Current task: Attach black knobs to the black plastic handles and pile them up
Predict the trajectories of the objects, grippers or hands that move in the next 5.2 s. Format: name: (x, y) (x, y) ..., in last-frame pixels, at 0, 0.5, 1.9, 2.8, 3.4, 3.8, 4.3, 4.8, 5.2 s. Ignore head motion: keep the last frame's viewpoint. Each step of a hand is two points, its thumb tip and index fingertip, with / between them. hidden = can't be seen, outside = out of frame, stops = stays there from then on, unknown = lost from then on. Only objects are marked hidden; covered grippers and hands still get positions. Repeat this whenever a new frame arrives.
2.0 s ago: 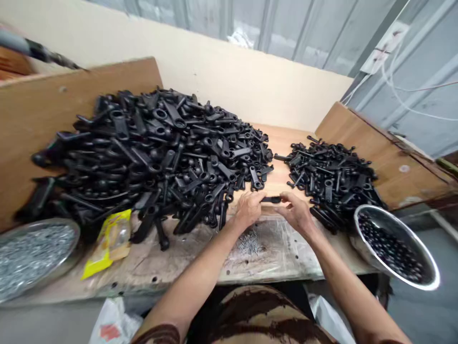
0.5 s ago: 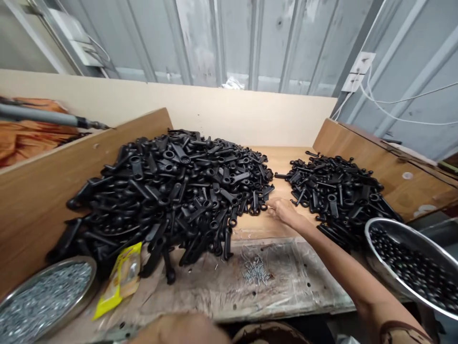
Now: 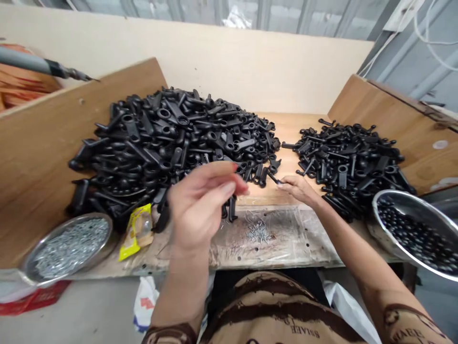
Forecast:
black plastic crank handle: (274, 178) (292, 222) hidden hidden hidden hidden hidden hidden hidden
black plastic crank handle: hidden (278, 184) hidden (253, 170) (245, 168) (251, 165) (264, 173) stops
handful of black knobs: hidden hidden (300, 190) (266, 182) (266, 189) (262, 186) stops
right hand: (279, 186)/(281, 190) (360, 200)/(362, 183) (291, 196)/(287, 194) (256, 202)/(256, 191) (260, 193)/(258, 183) (284, 192)/(281, 194) (276, 192)/(274, 194) (279, 192)/(278, 194) (281, 191)/(278, 192)

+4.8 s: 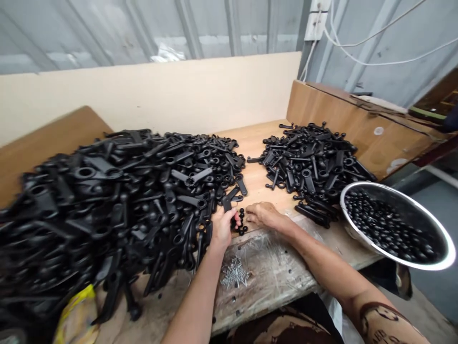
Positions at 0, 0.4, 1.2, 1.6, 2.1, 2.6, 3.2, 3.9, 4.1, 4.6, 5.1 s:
black plastic crank handle: (228, 205) (225, 205) (237, 216) (236, 215) (236, 210) (238, 207) (243, 205) (309, 159) hidden hidden hidden
small black knob: hidden (248, 212) (251, 200) (249, 203) (245, 204) (244, 206) (246, 206) hidden hidden hidden hidden
left hand: (237, 208)/(236, 210) (235, 209)/(234, 207) (235, 207)/(245, 222) (243, 214)/(241, 211) (240, 212)/(242, 203) (238, 213)/(237, 199) (242, 215)/(240, 202) (222, 217)/(222, 215) (223, 221)/(225, 220) (223, 219)/(224, 217) (211, 203)/(215, 196)
right hand: (249, 217)/(250, 218) (251, 217)/(248, 218) (248, 207)/(249, 200) (251, 207)/(247, 200) (246, 204)/(243, 203) (244, 205)/(245, 208) (245, 202)/(249, 208) (307, 161)/(308, 155) (286, 181)/(283, 175) (244, 212)/(243, 213) (235, 223)/(233, 220)

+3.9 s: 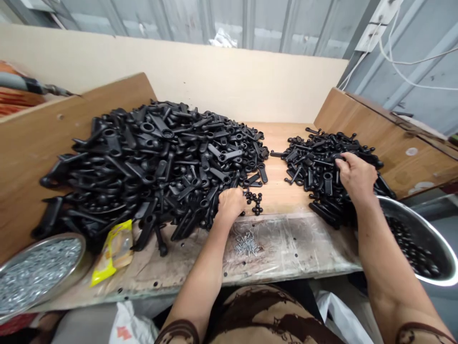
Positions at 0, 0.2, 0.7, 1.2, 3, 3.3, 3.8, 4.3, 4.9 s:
black plastic crank handle: hidden hidden hidden (241, 185) (245, 205) (248, 199) (310, 159) hidden hidden
left hand: (245, 195)/(243, 194) (244, 199)/(244, 199) (245, 197)/(245, 195) (244, 177)/(245, 173) (246, 178)/(247, 172) (249, 181)/(250, 174) (236, 192)/(233, 197) (230, 194)/(230, 191) (238, 187)/(235, 185)
right hand: (337, 161)/(338, 157) (312, 176)/(310, 171) (264, 196)/(261, 197) (260, 200)/(258, 197) (248, 203)/(246, 206) (247, 204)/(250, 213) (315, 161)/(315, 164) (285, 185)/(285, 183) (256, 205)/(257, 206)

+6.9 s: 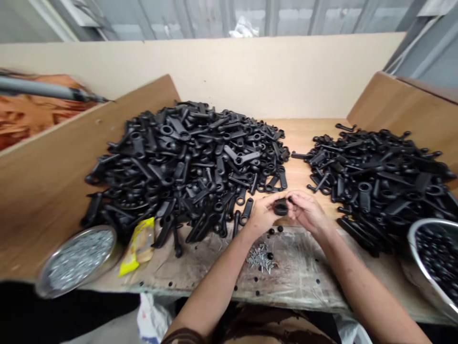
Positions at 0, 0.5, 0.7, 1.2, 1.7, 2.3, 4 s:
black plastic crank handle: (280, 206) (273, 198) (274, 198) (275, 202) (276, 203) (279, 206) hidden
left hand: (283, 209)/(286, 195) (279, 208)/(279, 190) (282, 209)/(278, 192) (280, 212)/(284, 206) (280, 213)/(283, 208) (281, 208)/(281, 204) (140, 265)/(139, 243)
right hand: (290, 197)/(286, 198) (291, 199)/(290, 193) (289, 197)/(286, 194) (289, 195)/(286, 197) (287, 196)/(285, 200) (287, 198)/(286, 207) unknown

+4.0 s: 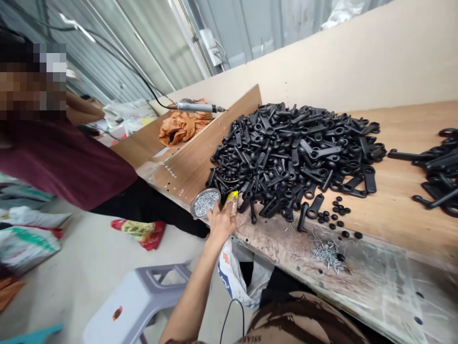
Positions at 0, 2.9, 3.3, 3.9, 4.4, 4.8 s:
black plastic crank handle: hidden hidden hidden (314, 196) (342, 190) (334, 188)
small black knob: hidden (377, 222) (383, 223) (428, 223) (394, 191) (360, 197)

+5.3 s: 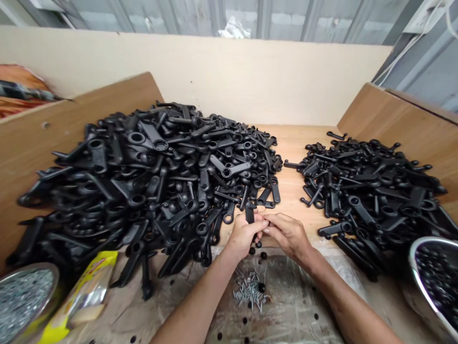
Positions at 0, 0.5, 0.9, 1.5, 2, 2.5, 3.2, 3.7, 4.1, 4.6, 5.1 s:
black plastic crank handle: (250, 215) (260, 218) (261, 220) (262, 220) (264, 218) (290, 243) (315, 236) (333, 244) (337, 244) hidden hidden
black plastic crank handle: (236, 232) (236, 232) (236, 232) (236, 232) (236, 232) (236, 232) (236, 232) (236, 232) (239, 222) hidden hidden
left hand: (270, 222)/(266, 221) (267, 222)/(270, 222) (265, 221)/(269, 216) (260, 223)/(260, 208) (261, 225)/(263, 213) (279, 242)/(279, 240) (276, 237)/(274, 214) (218, 221)/(220, 221) (235, 234)/(235, 228) (244, 237)/(239, 223) (245, 229)/(237, 229)
right hand: (266, 228)/(259, 220) (275, 218)/(269, 213) (273, 217)/(268, 214) (272, 218)/(270, 221) (273, 215)/(271, 223) (280, 210)/(274, 197) (323, 248)/(320, 241) (351, 233)/(352, 232) (273, 222)/(270, 220) (262, 226)/(256, 221) unknown

